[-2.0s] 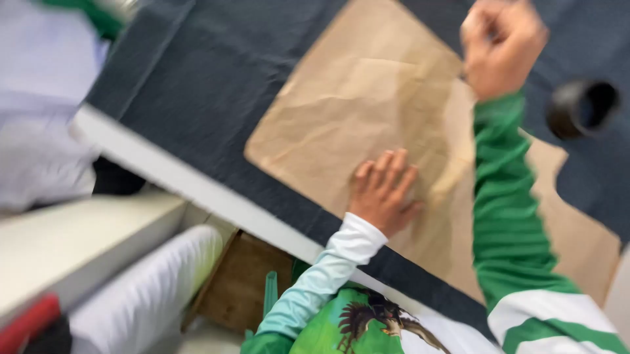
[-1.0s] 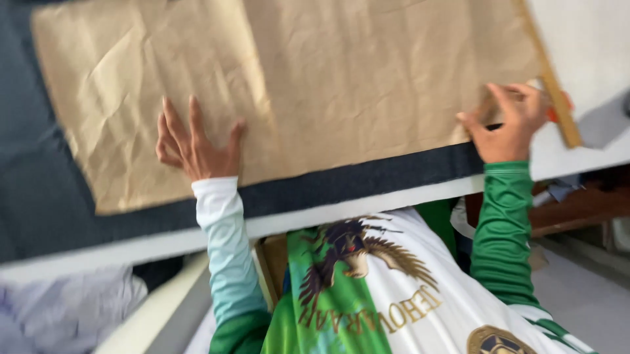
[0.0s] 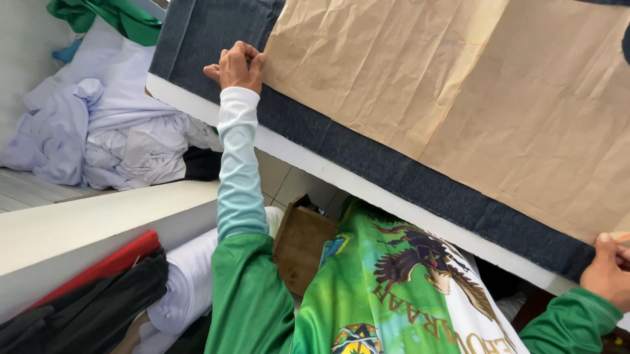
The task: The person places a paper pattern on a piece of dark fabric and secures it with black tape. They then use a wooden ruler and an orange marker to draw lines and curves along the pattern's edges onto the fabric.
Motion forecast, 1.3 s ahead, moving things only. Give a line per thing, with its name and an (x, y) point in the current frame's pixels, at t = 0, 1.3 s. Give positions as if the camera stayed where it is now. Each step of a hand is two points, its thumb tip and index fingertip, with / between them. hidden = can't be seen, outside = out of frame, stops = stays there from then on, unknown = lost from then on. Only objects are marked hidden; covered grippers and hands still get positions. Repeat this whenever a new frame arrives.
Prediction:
left hand: (264, 57)/(258, 60) (251, 72)/(245, 70)
right hand: (607, 233)/(607, 243) (589, 237)/(600, 249)

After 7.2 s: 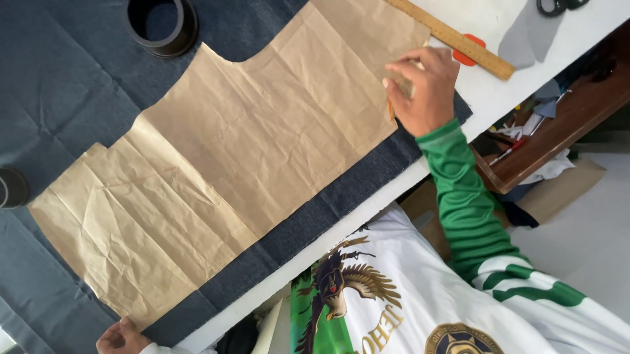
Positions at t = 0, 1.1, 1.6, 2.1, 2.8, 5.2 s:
brown paper pattern: (231, 157) (223, 165) (222, 164) (212, 169) (219, 156) (231, 173)
left hand: (123, 316)/(119, 329) (121, 314)/(119, 326) (122, 314)/(119, 324) (122, 319)/(120, 327) (128, 317)/(126, 325) (130, 311)/(129, 321)

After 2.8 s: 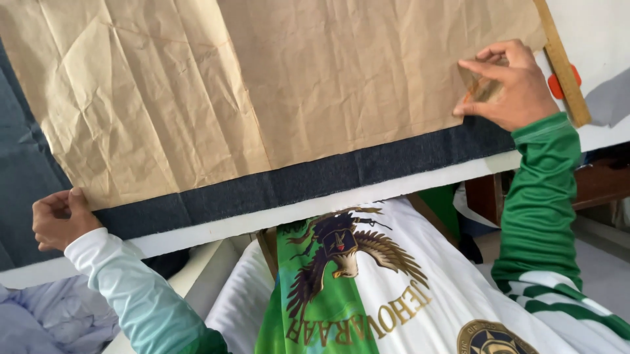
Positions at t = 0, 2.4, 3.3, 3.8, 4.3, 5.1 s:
brown paper pattern: (266, 64) (271, 89) (304, 58) (315, 55) (303, 63) (294, 65)
small black ring weight: outside outside outside hidden hidden (132, 96)
left hand: (76, 191)/(71, 199) (81, 185)/(76, 196) (18, 62)/outside unknown

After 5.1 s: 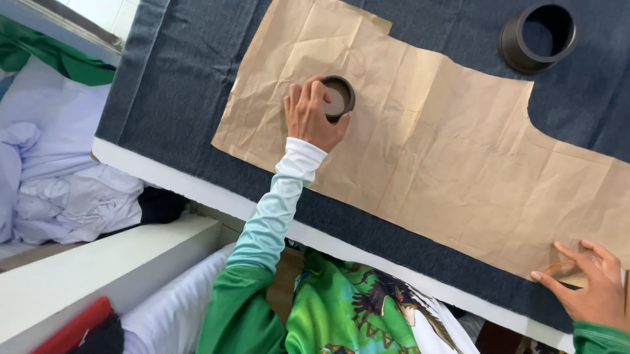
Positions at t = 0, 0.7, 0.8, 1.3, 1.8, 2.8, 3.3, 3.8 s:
brown paper pattern: (428, 148) (428, 147) (423, 150) (444, 158) (446, 161) (413, 141) (406, 136) (406, 135)
large black ring weight: (537, 37) hidden hidden hidden hidden (511, 34) (537, 45) (418, 126)
left hand: (346, 116)/(326, 101) (372, 137)/(359, 120) (409, 174)/(409, 163) (496, 242)/(510, 231) (517, 260)/(534, 234) (515, 264)/(548, 226) (512, 260)/(543, 224) (508, 259)/(513, 229)
right hand: (537, 275)/(561, 244) (536, 273)/(561, 244) (536, 271)/(560, 243) (549, 271)/(564, 250) (552, 272)/(564, 250) (515, 62)/(527, 42) (529, 68)/(547, 70) (429, 154)/(434, 154)

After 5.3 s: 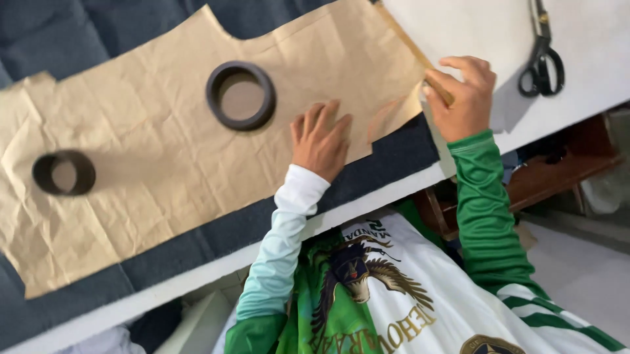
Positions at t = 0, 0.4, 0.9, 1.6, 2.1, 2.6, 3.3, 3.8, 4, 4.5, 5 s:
brown paper pattern: (202, 148) (223, 128) (241, 121) (243, 113) (252, 108) (251, 109) (252, 110) (251, 110) (253, 110) (263, 112) (295, 104)
wooden ruler: (411, 47) (444, 44) (447, 56) (444, 50) (442, 48) (441, 48) (440, 49) (438, 49) (437, 46) (438, 50) (441, 67)
left hand: (340, 140)/(349, 118) (384, 104)/(381, 77) (408, 115)/(402, 58) (414, 116)/(409, 52) (413, 117)/(408, 51) (413, 115)/(409, 52) (414, 109)/(412, 53) (413, 108)/(411, 53) (417, 108)/(404, 47) (415, 98)/(404, 48) (409, 93)/(404, 51)
right hand: (426, 88)/(426, 74) (446, 94)/(462, 82) (453, 93)/(469, 80) (456, 90)/(468, 78) (458, 89)/(470, 76) (456, 90)/(469, 76) (456, 90)/(469, 77) (456, 90)/(468, 78) (456, 89)/(468, 78) (460, 88)/(474, 77) (442, 155)/(455, 156)

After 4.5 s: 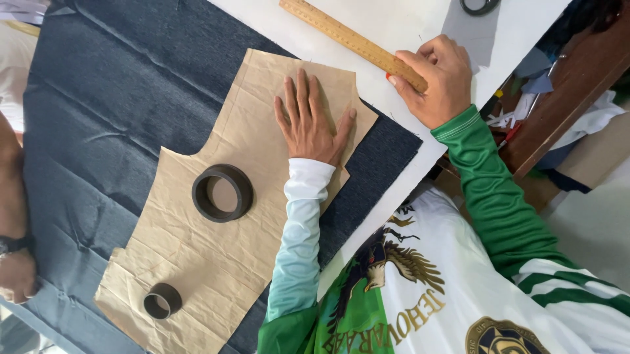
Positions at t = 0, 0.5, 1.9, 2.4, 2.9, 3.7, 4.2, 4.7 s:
brown paper pattern: (226, 218) (244, 199) (266, 180) (265, 179) (266, 178) (266, 177) (268, 176) (259, 185)
wooden ruler: (352, 43) (372, 52) stops
orange tailor's chalk: (389, 76) (407, 70) stops
dark denim fabric: (118, 133) (118, 133) (147, 106) (149, 104) (153, 103) (161, 99) (171, 94) (169, 102)
right hand: (390, 73)/(397, 53) (417, 143)/(430, 137) (400, 152)/(395, 153) (397, 156)/(393, 156) (396, 155)/(393, 155) (396, 154)/(393, 156) (397, 156)/(393, 158) (485, 129)/(485, 123)

